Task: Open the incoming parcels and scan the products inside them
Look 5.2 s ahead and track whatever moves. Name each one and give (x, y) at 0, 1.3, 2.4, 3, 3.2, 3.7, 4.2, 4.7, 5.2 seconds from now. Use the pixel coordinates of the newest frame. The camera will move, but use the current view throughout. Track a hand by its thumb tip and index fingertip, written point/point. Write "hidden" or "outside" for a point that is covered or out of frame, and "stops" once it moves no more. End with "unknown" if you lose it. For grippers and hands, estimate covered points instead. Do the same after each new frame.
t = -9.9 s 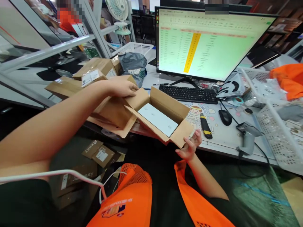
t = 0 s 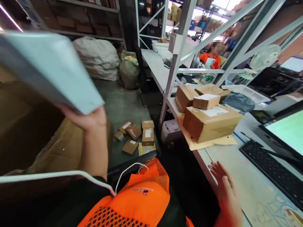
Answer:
small brown cardboard box: (206, 102) (291, 176) (245, 173) (241, 172) (248, 174) (248, 182) (245, 176) (243, 174) (243, 174)
black and yellow utility knife: hidden outside outside outside outside outside outside (257, 224) (255, 219)
left hand: (47, 104)/(67, 88) (231, 163)/(266, 150) (222, 171)/(229, 165) (225, 154)/(223, 154) (231, 157)/(228, 155) (243, 168)/(242, 158) (241, 197)/(256, 191) (234, 192)/(250, 183) (233, 192)/(249, 183)
right hand: (222, 174)/(215, 164) outside unknown

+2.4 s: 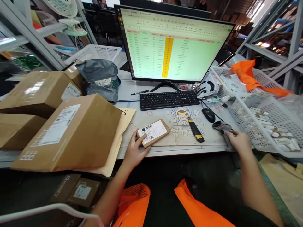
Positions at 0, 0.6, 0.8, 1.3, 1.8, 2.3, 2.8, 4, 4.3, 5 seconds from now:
small brown cardboard box: (153, 132) (150, 140) (153, 136) (159, 135) (155, 136) (154, 135) (154, 135) (156, 134) (154, 131) (153, 130)
black and yellow utility knife: (196, 130) (196, 130) (196, 130) (194, 127) (183, 149) (179, 150) (177, 148) (180, 147) (181, 143) (178, 143)
left hand: (148, 145)/(146, 135) (134, 140)/(137, 134) (138, 137)/(139, 130) (151, 128)/(146, 120) (166, 145)/(167, 130) (163, 147)/(162, 130) (163, 147)/(162, 130) (147, 134)/(149, 129) (167, 142)/(159, 129) (163, 142)/(157, 127)

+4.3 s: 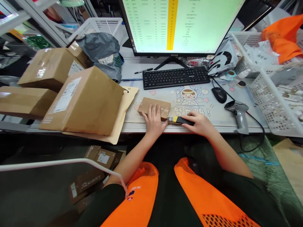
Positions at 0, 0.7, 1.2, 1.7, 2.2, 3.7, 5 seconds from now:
small brown cardboard box: (154, 108) (154, 108) (154, 108) (154, 108) (154, 106) (165, 114) (168, 116)
black and yellow utility knife: (182, 120) (179, 121) (196, 98) (180, 118) (205, 99) (209, 104) (193, 113)
left hand: (168, 120)/(160, 107) (164, 121)/(159, 106) (162, 119)/(159, 107) (164, 119)/(158, 106) (163, 119)/(159, 106) (158, 120)/(158, 116) (166, 110)/(166, 110)
right hand: (183, 123)/(180, 116) (179, 123)/(176, 117) (193, 105)/(194, 100) (180, 121)/(178, 114) (199, 104)/(200, 98) (204, 107)/(207, 102) (175, 124)/(173, 121)

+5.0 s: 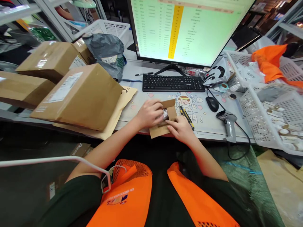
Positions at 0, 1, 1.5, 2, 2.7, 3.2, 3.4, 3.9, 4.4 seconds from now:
small brown cardboard box: (163, 119) (155, 115) (158, 103) (160, 107) stops
clear bubble wrap bag: (164, 115) (151, 116) (179, 86) (166, 92) (166, 81) (180, 75) (179, 75) (180, 78) (175, 84)
slim white product pack: hidden hidden hidden hidden (175, 89) (185, 88) (185, 88) (186, 85) (184, 87)
left hand: (161, 113)/(161, 113) (141, 118)/(141, 120) (145, 106)/(145, 103) (164, 90)/(162, 93) (169, 62)/(165, 63) (167, 93)/(168, 92) (169, 91)/(170, 84) (176, 93)/(175, 91) (171, 91)/(170, 89)
right hand: (168, 127)/(167, 124) (161, 117)/(158, 117) (180, 86)/(176, 87) (163, 90)/(165, 87) (176, 86)/(173, 85) (193, 77)/(186, 79) (192, 77)/(185, 79) (189, 79)/(186, 88) (183, 84)/(182, 92)

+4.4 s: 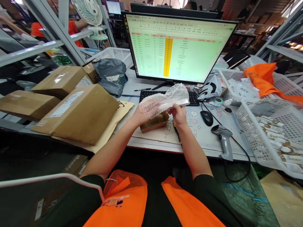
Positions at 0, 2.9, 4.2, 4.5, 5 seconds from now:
gray barcode scanner: (223, 138) (223, 138) (205, 148) (221, 137) (226, 131)
clear bubble wrap bag: (165, 101) outside outside stops
slim white product pack: (173, 103) (165, 133) (171, 132) (159, 124) (153, 119)
left hand: (160, 107)/(161, 105) (158, 137)/(162, 140) (167, 138)/(172, 134) (149, 131)/(155, 127) (152, 120)/(152, 113)
right hand: (171, 101)/(172, 108) outside (198, 152)/(200, 144) (218, 138)/(220, 138) (222, 130)/(224, 128)

